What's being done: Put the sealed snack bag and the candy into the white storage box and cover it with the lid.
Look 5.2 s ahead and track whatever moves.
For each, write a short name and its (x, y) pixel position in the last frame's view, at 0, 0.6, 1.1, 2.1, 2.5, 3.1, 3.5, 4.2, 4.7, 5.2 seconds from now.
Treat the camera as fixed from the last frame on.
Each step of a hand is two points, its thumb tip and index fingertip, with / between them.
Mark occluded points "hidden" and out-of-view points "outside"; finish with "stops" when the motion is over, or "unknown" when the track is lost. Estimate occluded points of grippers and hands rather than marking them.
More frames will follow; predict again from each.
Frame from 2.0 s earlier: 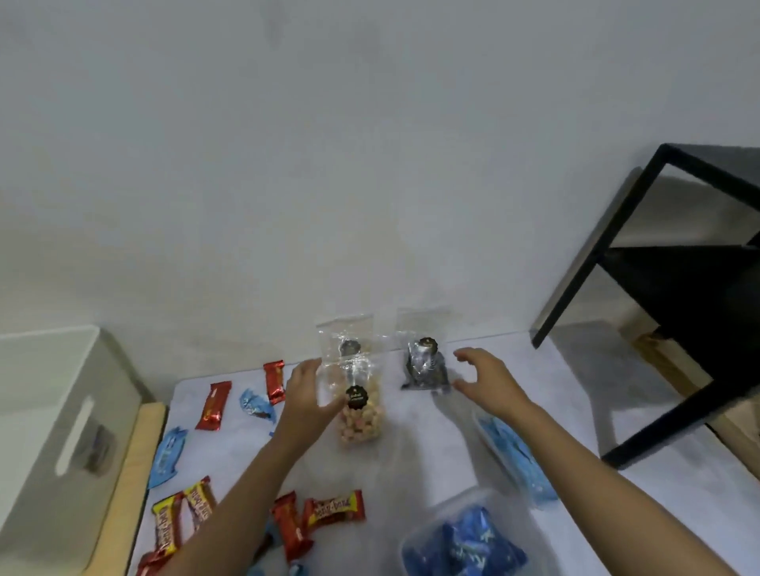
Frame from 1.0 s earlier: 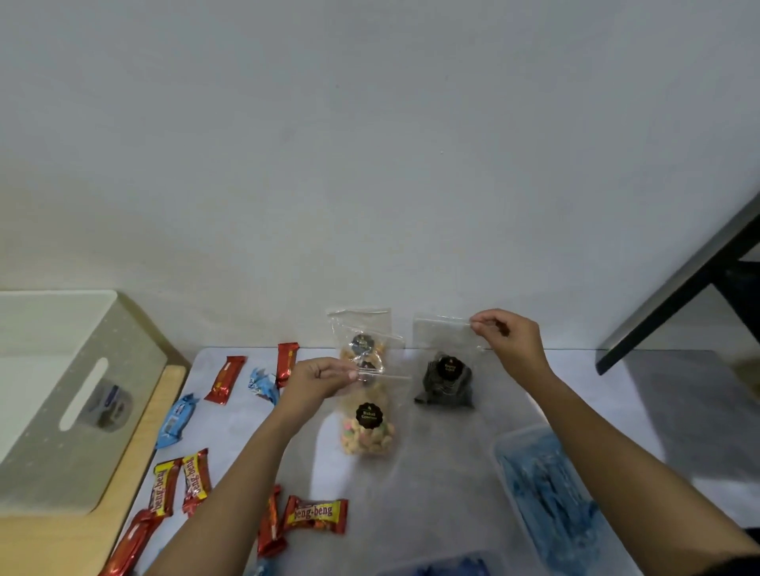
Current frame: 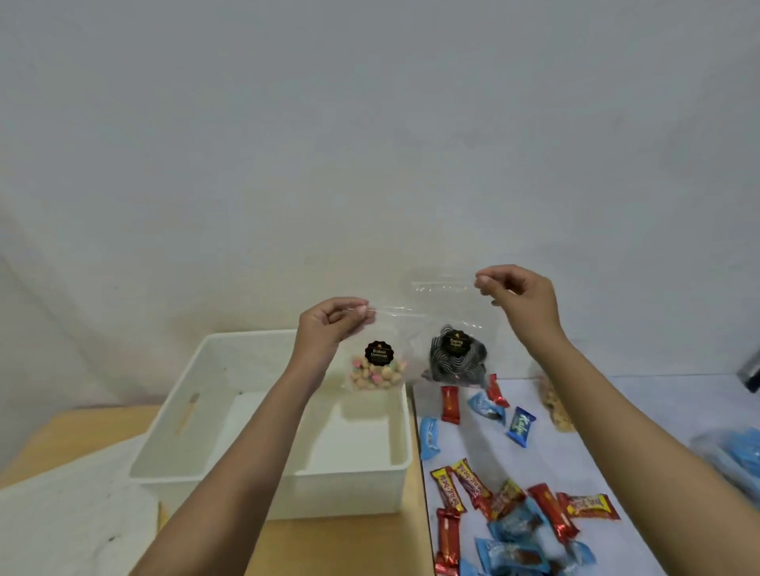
clear bag of pastel snacks: (378, 359) (333, 404) (364, 398) (369, 395) stops
clear bag of dark snacks: (456, 344) (367, 382) (363, 368) stops
clear bag of orange snacks: (562, 370) (562, 370) (562, 370) (562, 370) (562, 370) (564, 371) (566, 374) (532, 318) (350, 357) (326, 409)
clear bag of pale yellow snacks: (556, 406) (556, 406) (556, 406) (556, 406) (556, 406) (570, 403) (577, 403) (606, 355) (392, 361) (363, 417)
left hand: (362, 312)/(364, 304) (330, 366)/(332, 360) (352, 365)/(351, 361) (410, 324)/(405, 316) (538, 358)/(527, 343) (547, 345)/(543, 339) (548, 346)/(552, 347) (516, 269)/(528, 270) (333, 302)/(339, 301) (321, 369)/(327, 370)
right hand: (476, 281)/(473, 276) (384, 336)/(377, 337) (393, 339)/(381, 340) (478, 341)/(470, 337) (601, 360)/(591, 352) (589, 360)/(585, 353) (600, 362)/(599, 364) (622, 301)/(622, 303) (411, 304)/(411, 306) (386, 381)/(384, 382)

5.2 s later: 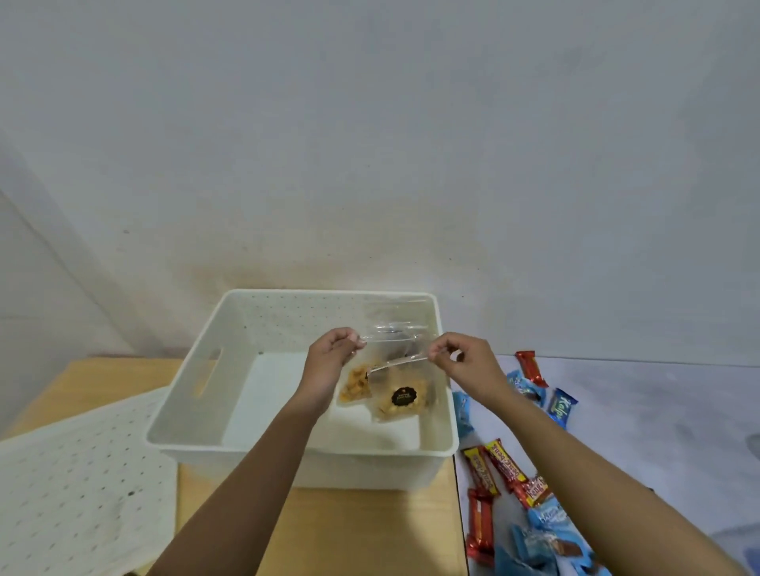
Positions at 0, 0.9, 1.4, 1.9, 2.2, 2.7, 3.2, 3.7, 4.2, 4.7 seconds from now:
clear bag of orange snacks: (357, 380) (377, 390) (394, 388) stops
clear bag of pale yellow snacks: (400, 393) (400, 401) (398, 411) stops
clear tub of dark blue candies: outside outside outside outside outside outside (757, 570) (685, 501) (708, 508) (715, 500)
left hand: (355, 338)/(361, 339) (358, 351)/(362, 353) (370, 351)/(370, 355) (367, 347)/(369, 349) (383, 326)/(387, 319) (691, 498)/(675, 469) outside outside/(745, 509) outside outside
right hand: (428, 356)/(427, 357) (424, 352)/(424, 355) (430, 359)/(425, 363) (432, 357)/(427, 364) (455, 355)/(449, 336) outside outside outside outside outside

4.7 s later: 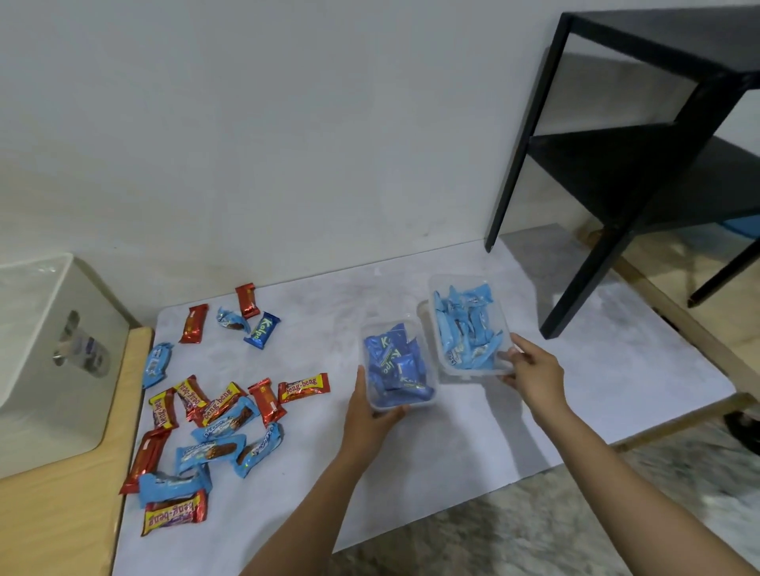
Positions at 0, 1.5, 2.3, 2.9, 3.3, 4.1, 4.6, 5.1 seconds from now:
clear tub of dark blue candies: (398, 363) (381, 370) outside outside (4, 423) outside outside outside
clear tub of light blue candies: (468, 325) (378, 317) outside outside (7, 370) outside outside outside
left hand: (405, 406)/(376, 364) (330, 328)/(323, 299) outside outside outside outside outside outside
right hand: (514, 352)/(513, 334) (396, 328)/(402, 294) outside outside outside outside outside outside/(2, 262)

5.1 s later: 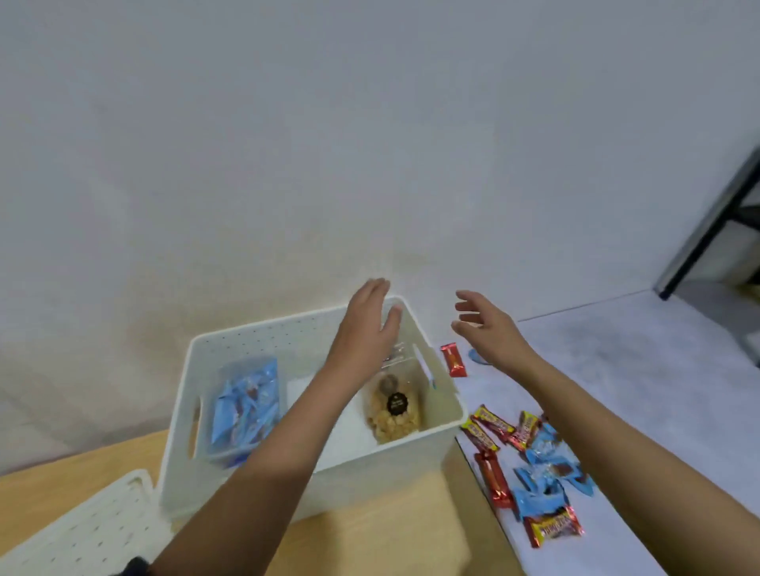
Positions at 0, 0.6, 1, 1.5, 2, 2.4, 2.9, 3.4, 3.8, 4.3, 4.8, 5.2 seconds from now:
handful of red and yellow candy bars: (484, 442) (485, 453) (471, 431) (461, 381) (450, 365) (445, 364) (449, 363) (461, 357) (466, 301) (307, 363) (308, 377) (308, 412)
handful of blue candy bars: (546, 473) (557, 466) (535, 431) (501, 373) (486, 352) (480, 352) (487, 361) (531, 354) (523, 316) (370, 374) (354, 393) (355, 440)
left hand: (404, 302)/(393, 278) (587, 556)/(540, 479) (545, 460)/(496, 418) (510, 385)/(461, 345) (497, 362)/(460, 333) (487, 356)/(457, 337) (482, 353)/(465, 335) (491, 348)/(470, 333) (498, 305)/(477, 275) (325, 372)/(301, 340) (317, 387)/(290, 358) (376, 320)/(354, 291)
right hand: (459, 325)/(460, 297) (588, 476)/(600, 434) (560, 442)/(568, 385) (526, 383)/(529, 339) (504, 349)/(501, 321) (499, 344)/(492, 324) (507, 341)/(500, 340) (555, 339)/(547, 337) (560, 308)/(548, 303) (390, 362)/(378, 355) (354, 367)/(342, 360) (439, 333)/(427, 324)

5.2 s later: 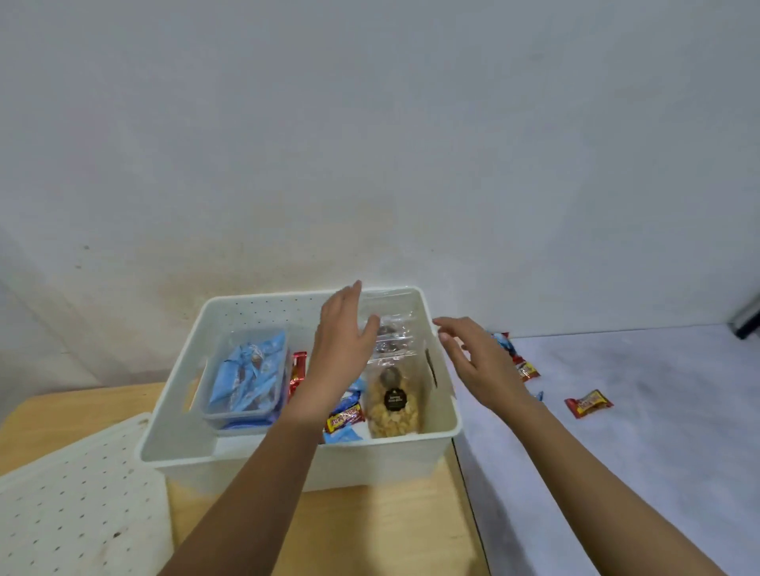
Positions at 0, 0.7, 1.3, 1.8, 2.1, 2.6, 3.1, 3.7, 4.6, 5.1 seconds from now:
small bunch of red and light blue candy bars: (509, 395) (505, 392) (460, 365) (456, 358) (464, 356) (471, 364) (470, 364) (474, 368) (527, 286) (341, 312)
small bunch of red and crumpled blue candies: (508, 349) (508, 349) (503, 352) (500, 356) (509, 353) (517, 356) (511, 356) (516, 355) (559, 288) (398, 292)
left hand: (378, 308)/(361, 275) (547, 419)/(527, 383) (496, 372)/(480, 349) (486, 360)/(472, 347) (487, 358)/(477, 343) (483, 360)/(471, 348) (482, 363)/(473, 350) (489, 366)/(477, 352) (543, 288)/(529, 268) (354, 312)/(346, 284)
right hand: (444, 333)/(434, 321) (585, 402)/(581, 367) (510, 364)/(501, 339) (502, 365)/(492, 351) (511, 361)/(503, 353) (513, 362)/(508, 355) (513, 361)/(507, 351) (518, 359)/(512, 350) (563, 295)/(554, 282) (396, 301)/(388, 285)

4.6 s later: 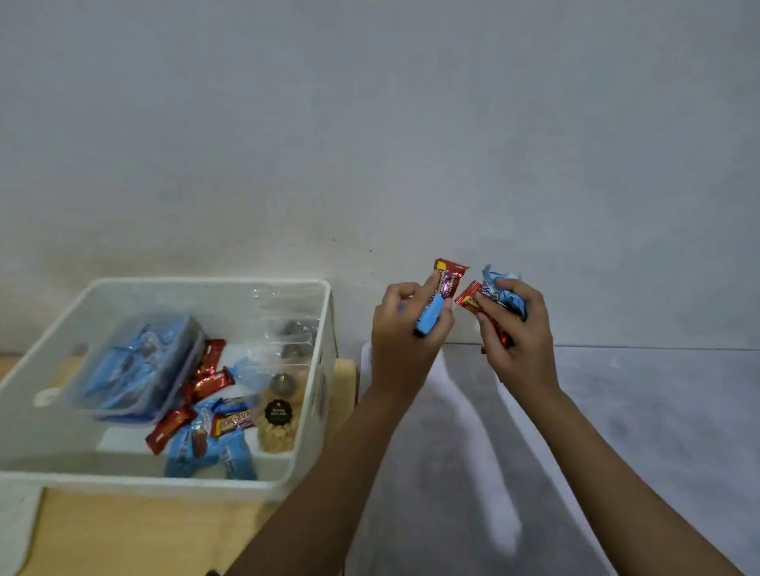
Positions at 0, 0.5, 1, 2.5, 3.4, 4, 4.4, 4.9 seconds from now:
small bunch of red and light blue candy bars: (437, 297) (139, 325) (140, 360) hidden hidden hidden hidden hidden
small bunch of red and crumpled blue candies: (493, 299) (203, 306) (168, 367) hidden hidden hidden hidden hidden
white perforated lid: (14, 528) (14, 528) (14, 528) (52, 484) outside (33, 341) (252, 357) (261, 359)
left hand: (445, 305)/(435, 275) (150, 328)/(152, 289) (136, 356)/(142, 337) outside outside outside outside outside
right hand: (483, 314)/(479, 294) (207, 318)/(204, 295) (159, 381)/(157, 352) outside outside outside (157, 475)/(245, 442) (209, 445)/(285, 421)

